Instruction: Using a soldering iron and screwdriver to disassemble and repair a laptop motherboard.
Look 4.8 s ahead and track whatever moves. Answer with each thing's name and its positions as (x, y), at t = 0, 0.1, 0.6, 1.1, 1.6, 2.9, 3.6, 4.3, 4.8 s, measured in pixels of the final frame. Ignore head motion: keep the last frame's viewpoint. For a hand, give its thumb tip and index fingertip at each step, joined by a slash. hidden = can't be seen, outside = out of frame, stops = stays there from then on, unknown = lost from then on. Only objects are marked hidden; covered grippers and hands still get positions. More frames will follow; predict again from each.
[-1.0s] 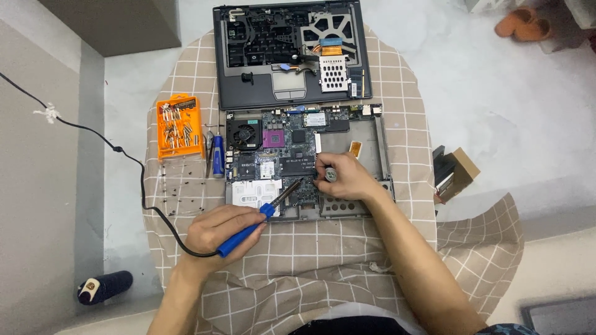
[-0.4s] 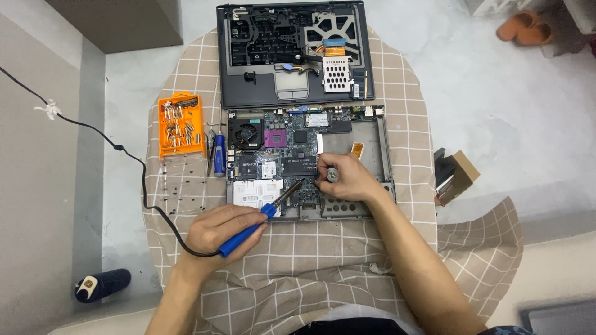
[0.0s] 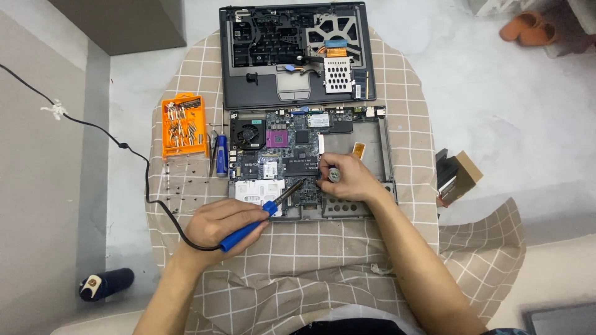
blue-handled soldering iron: (264, 213) (263, 213) (263, 212) (263, 213) (263, 213) (268, 216) (268, 217) (270, 222) (272, 224)
left hand: (260, 221)/(263, 218) (259, 221)/(262, 218) (260, 220)/(263, 218) (260, 223)/(263, 219) (260, 223)/(263, 219) (262, 225)/(267, 224) (263, 225)/(268, 224) (262, 239)/(269, 229) (265, 238)/(270, 231)

